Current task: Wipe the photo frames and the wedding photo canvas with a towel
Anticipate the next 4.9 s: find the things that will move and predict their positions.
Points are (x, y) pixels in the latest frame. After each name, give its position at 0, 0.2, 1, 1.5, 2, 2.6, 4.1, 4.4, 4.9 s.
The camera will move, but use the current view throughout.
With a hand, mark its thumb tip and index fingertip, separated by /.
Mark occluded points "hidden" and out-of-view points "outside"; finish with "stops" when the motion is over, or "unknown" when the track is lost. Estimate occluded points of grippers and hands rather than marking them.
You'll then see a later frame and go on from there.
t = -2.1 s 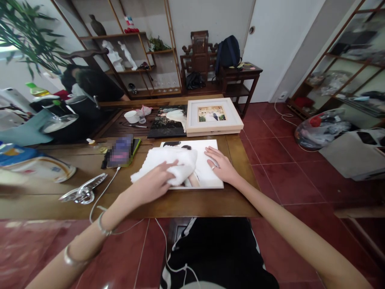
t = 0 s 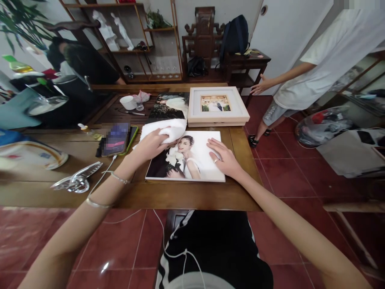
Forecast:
white towel: (162, 132) (163, 138) (160, 155) (161, 156) (176, 149) (203, 131) (185, 143) (205, 131) (192, 147)
left hand: (172, 143)/(171, 145) (173, 150)/(176, 150) (170, 166)/(170, 170) (173, 168)/(176, 170) (191, 156)/(188, 159) (221, 136)/(214, 139) (190, 147)/(197, 150) (214, 138)/(218, 141) (199, 157)/(205, 159)

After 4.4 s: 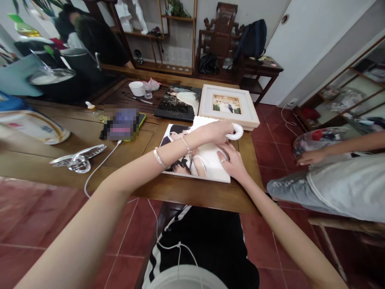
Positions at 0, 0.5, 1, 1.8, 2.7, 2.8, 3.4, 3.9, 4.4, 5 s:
white towel: (215, 130) (200, 144) (194, 151) (187, 172) (182, 176) (181, 175) (179, 133) (164, 169) (175, 125) (167, 180)
left hand: (223, 138)/(226, 142) (206, 155)/(211, 158) (201, 162)/(209, 162) (193, 194)/(197, 196) (192, 199)/(191, 198) (189, 196)/(188, 197) (182, 150)/(185, 151) (169, 189)/(164, 195) (179, 137)/(176, 140) (169, 200)/(160, 211)

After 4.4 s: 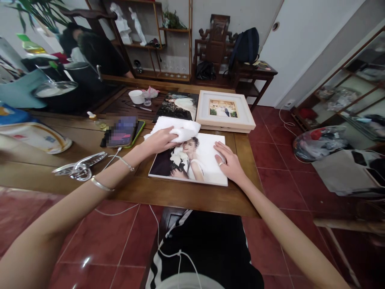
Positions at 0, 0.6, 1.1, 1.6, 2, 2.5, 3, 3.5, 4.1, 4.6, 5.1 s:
white towel: (173, 130) (166, 184) (169, 132) (152, 170) (164, 160) (212, 134) (175, 138) (180, 161) (195, 152) (200, 184) (191, 163)
left hand: (177, 142)/(175, 145) (168, 205)/(160, 216) (172, 145)/(168, 148) (158, 191)/(150, 203) (174, 172)/(173, 177) (231, 140)/(221, 144) (189, 147)/(184, 150) (190, 171)/(191, 173) (204, 167)/(210, 167) (215, 205)/(218, 200) (202, 177)/(206, 178)
right hand: (216, 155)/(211, 146) (215, 155)/(211, 147) (216, 155)/(211, 146) (215, 155)/(210, 147) (215, 155)/(210, 147) (216, 155)/(209, 147) (215, 155)/(209, 147) (215, 155)/(210, 147) (221, 149)/(219, 138) (218, 151)/(212, 146) (217, 154)/(210, 147)

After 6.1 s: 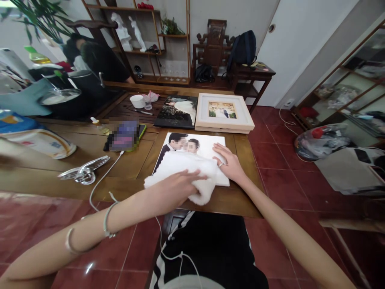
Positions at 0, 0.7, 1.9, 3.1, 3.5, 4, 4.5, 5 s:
white towel: (183, 174) (182, 135) (179, 138) (170, 132) (163, 156) (166, 153) (163, 140) (154, 178)
left hand: (186, 193)/(191, 199) (178, 149)/(187, 154) (178, 151)/(187, 154) (170, 143)/(175, 148) (158, 170)/(165, 176) (160, 166)/(167, 173) (162, 151)/(168, 156) (147, 195)/(155, 203)

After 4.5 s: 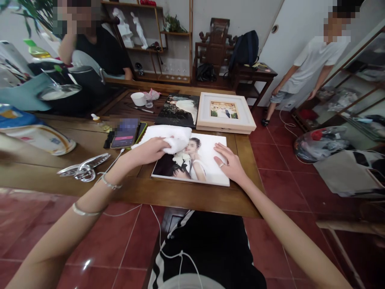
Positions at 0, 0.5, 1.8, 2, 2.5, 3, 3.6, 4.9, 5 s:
white towel: (164, 139) (155, 177) (183, 164) (189, 144) (184, 177) (189, 148) (200, 135) (190, 188) (190, 177)
left hand: (163, 150)/(168, 155) (148, 193)/(155, 202) (184, 177)/(194, 187) (192, 155)/(200, 160) (186, 195)/(198, 197) (195, 157)/(203, 162) (207, 142)/(207, 147) (195, 216)/(203, 213) unknown

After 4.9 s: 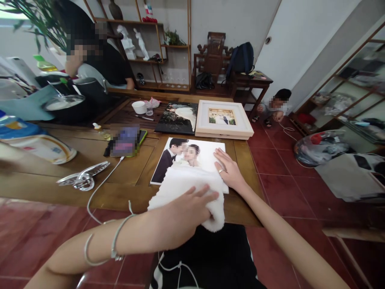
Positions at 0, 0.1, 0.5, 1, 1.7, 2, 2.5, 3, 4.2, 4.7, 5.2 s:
white towel: (189, 195) (189, 184) (186, 148) (186, 172) (188, 147) (185, 151) (180, 184) (183, 142) (180, 146) (175, 170) (175, 165)

